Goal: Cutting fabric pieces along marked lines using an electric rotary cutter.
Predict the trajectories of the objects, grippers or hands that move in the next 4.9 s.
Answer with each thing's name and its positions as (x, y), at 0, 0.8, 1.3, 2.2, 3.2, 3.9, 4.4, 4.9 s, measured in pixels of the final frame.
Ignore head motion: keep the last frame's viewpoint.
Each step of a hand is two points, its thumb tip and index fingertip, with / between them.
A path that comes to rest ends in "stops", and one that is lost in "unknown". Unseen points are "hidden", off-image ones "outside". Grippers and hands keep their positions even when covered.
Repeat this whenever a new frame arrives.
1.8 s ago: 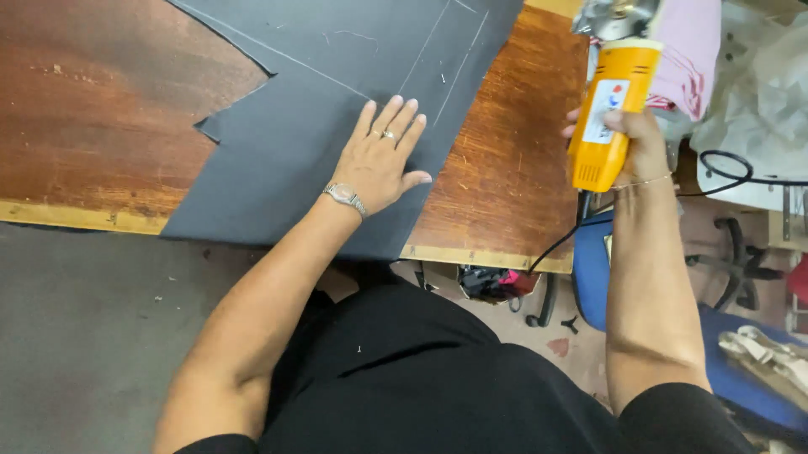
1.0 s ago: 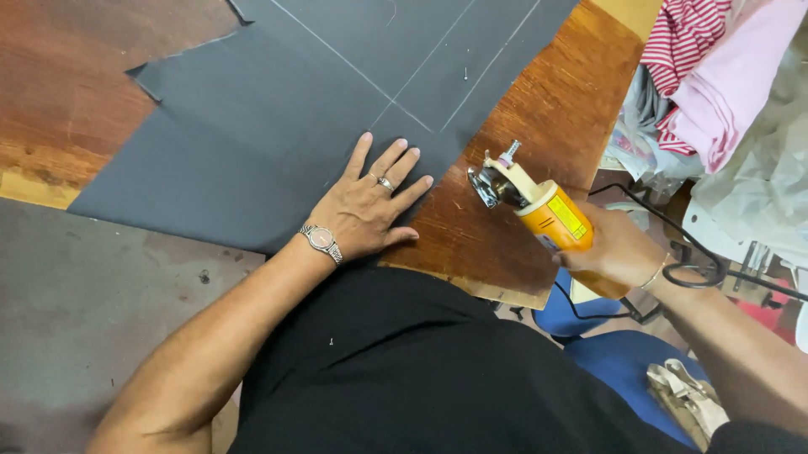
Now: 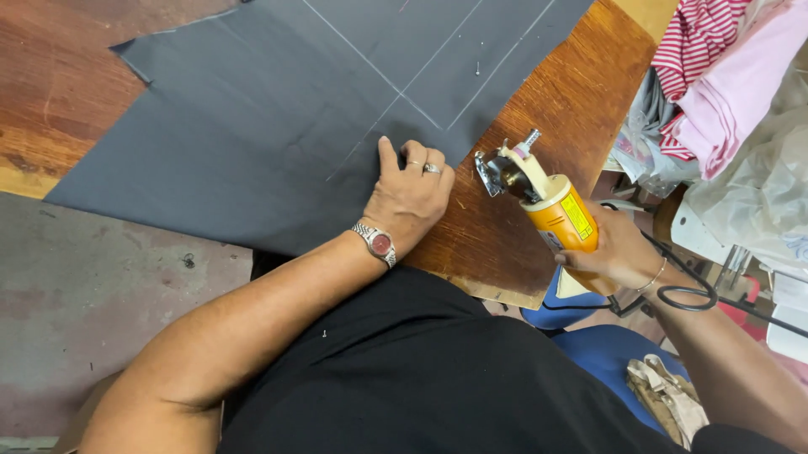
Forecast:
yellow electric rotary cutter: (557, 214) (533, 195) (522, 183) (480, 134) (424, 79) (382, 33) (353, 4) outside
left hand: (430, 184)/(430, 170) (412, 215)/(416, 176) (405, 228)/(415, 187) (401, 228)/(413, 188) (399, 232)/(412, 193) (398, 233)/(412, 193) (397, 234)/(410, 193) (325, 173)/(300, 57)
right hand: (555, 259)/(561, 220) (533, 242)/(537, 192) (521, 225)/(526, 178) (477, 188)/(485, 141) (422, 136)/(436, 88) (381, 95)/(394, 46) (353, 69)/(365, 16) (336, 53)/(356, 5)

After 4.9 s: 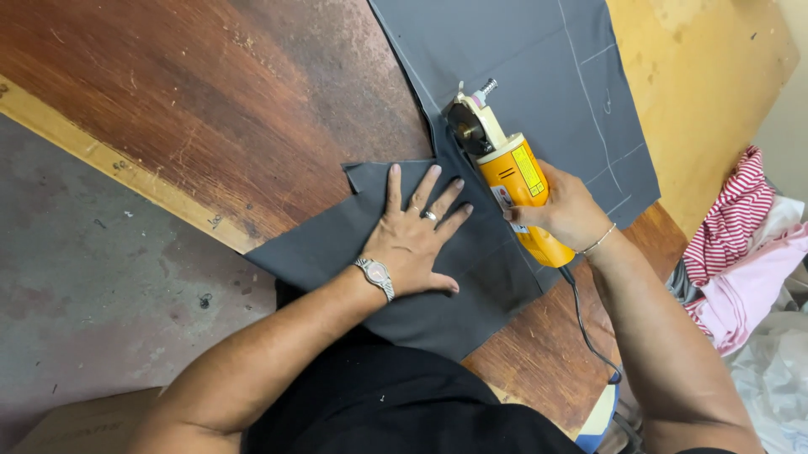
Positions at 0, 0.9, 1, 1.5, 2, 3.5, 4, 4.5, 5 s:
yellow electric rotary cutter: (510, 174) (491, 143) (489, 139) (484, 126) (473, 107) (419, 21) (697, 188) (685, 312) (662, 327)
angular gray fabric offcut: (410, 259) (410, 259) (410, 259) (410, 259) (410, 259) (410, 259) (422, 272) (423, 258) (417, 255)
right hand: (499, 212)/(509, 179) (481, 182)/(494, 151) (479, 179)/(492, 148) (475, 166)/(486, 135) (464, 149)/(475, 120) (420, 76)/(424, 46) (694, 254)/(630, 175) (684, 364)/(644, 299) (663, 375)/(629, 325)

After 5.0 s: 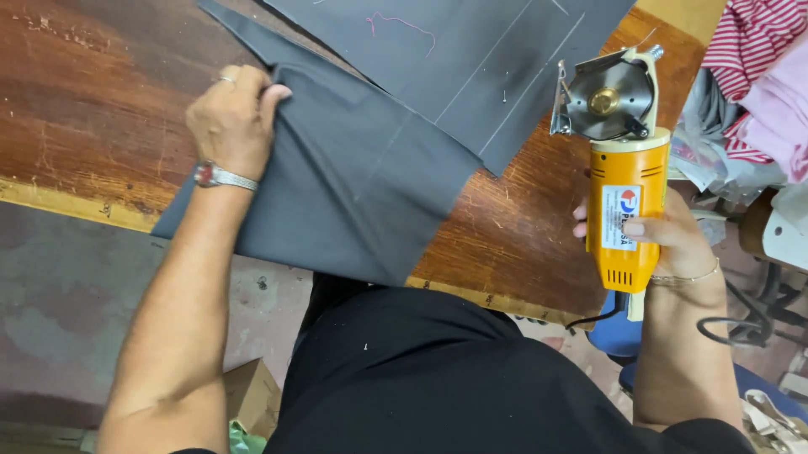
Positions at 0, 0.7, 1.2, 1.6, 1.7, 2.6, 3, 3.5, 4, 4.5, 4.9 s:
yellow electric rotary cutter: (626, 170) (619, 154) (562, 210) (421, 307) (389, 343) (407, 327) (428, 227) (427, 243) (444, 312) (416, 334) (400, 315)
angular gray fabric offcut: (335, 183) (241, 135) outside outside outside outside hidden hidden hidden hidden hidden
left hand: (288, 81)/(263, 89) (147, 16)/(121, 18) unknown
right hand: (629, 228)/(594, 181) (617, 203)/(595, 166) (544, 254)/(536, 223) (386, 338)/(407, 303) (351, 370)/(374, 335) (371, 352)/(391, 318) (388, 259)/(407, 237) (397, 269)/(405, 245) (411, 335)/(418, 308) (383, 356)/(405, 335) (368, 326)/(396, 322)

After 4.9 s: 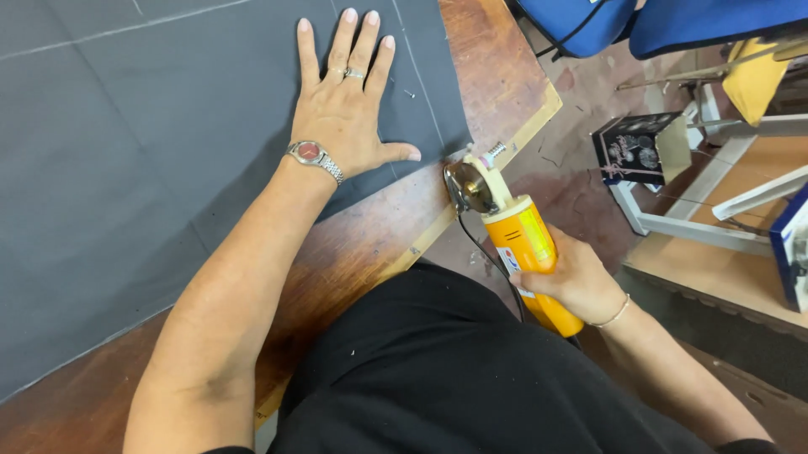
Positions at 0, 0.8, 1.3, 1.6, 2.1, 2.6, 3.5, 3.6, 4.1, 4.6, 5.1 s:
yellow electric rotary cutter: (518, 237) (506, 223) (501, 209) (496, 195) (492, 176) (484, 149) (463, 95) (462, 89) (442, 46) outside outside
left hand: (419, 156)/(390, 37) (418, 159)/(382, 35) (417, 160)/(381, 34) (418, 160)/(380, 34) (419, 160)/(374, 29) (419, 161)/(373, 30) (413, 160)/(369, 33) (412, 159)/(367, 33) (411, 159)/(367, 33) (417, 162)/(369, 29) (420, 95)/(374, 22)
right hand: (512, 275)/(519, 242) (494, 261)/(509, 230) (487, 246)/(502, 214) (483, 234)/(498, 204) (478, 211)/(493, 184) (469, 186)/(484, 158) (437, 138)/(467, 116) (438, 135)/(466, 108) (416, 97)/(443, 69) outside (537, 49)/(503, 24)

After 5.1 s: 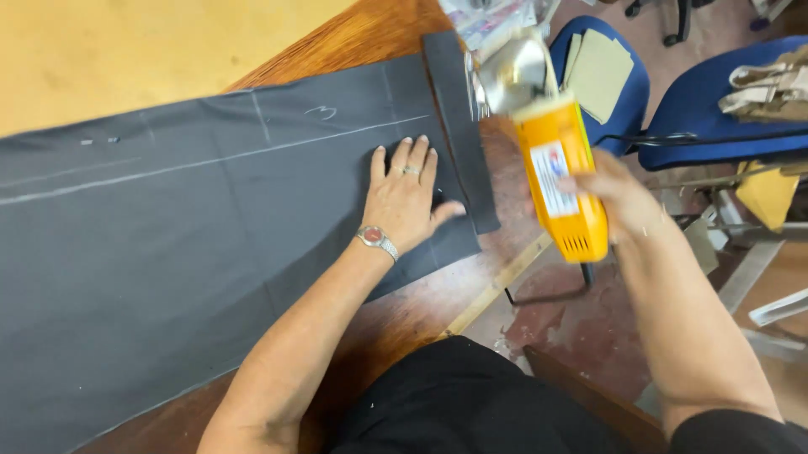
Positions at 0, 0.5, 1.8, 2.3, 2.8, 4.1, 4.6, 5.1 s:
yellow electric rotary cutter: (552, 145) (601, 318) hidden hidden (514, 222) (372, 346) (339, 385) (346, 384)
large gray chalk-marked fabric panel: (164, 246) (164, 246) (164, 246) (149, 259) (156, 245) (179, 223) stops
left hand: (464, 205)/(432, 152) (444, 127)/(458, 116) outside/(76, 453) outside outside (78, 393)/outside (57, 409)/outside (27, 408)/outside
right hand: (560, 186)/(532, 164) (637, 353)/(591, 329) unknown

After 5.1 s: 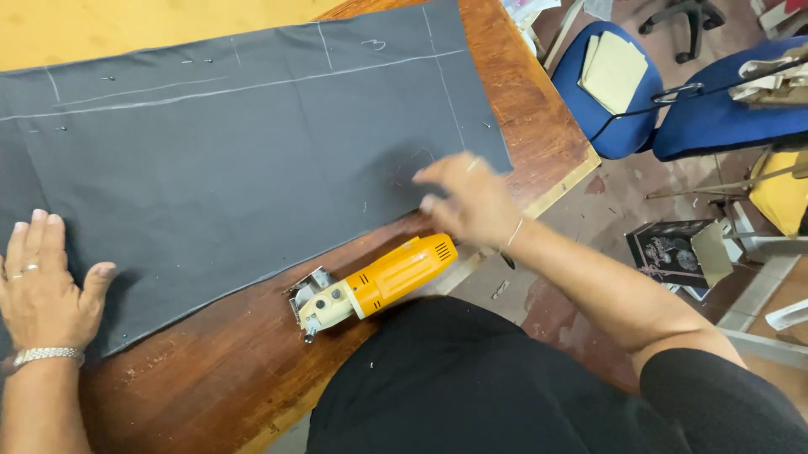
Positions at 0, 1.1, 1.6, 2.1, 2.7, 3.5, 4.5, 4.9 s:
large gray chalk-marked fabric panel: (227, 170) (224, 178) (241, 157) (249, 163) stops
left hand: (110, 262)/(51, 217) (56, 243)/(37, 208) (125, 252)/(64, 206) (142, 253)/(60, 209) stops
right hand: (427, 202)/(418, 180) (478, 87)/(488, 90) (489, 129)/(499, 110) (497, 159)/(509, 140) (504, 164)/(514, 148) stops

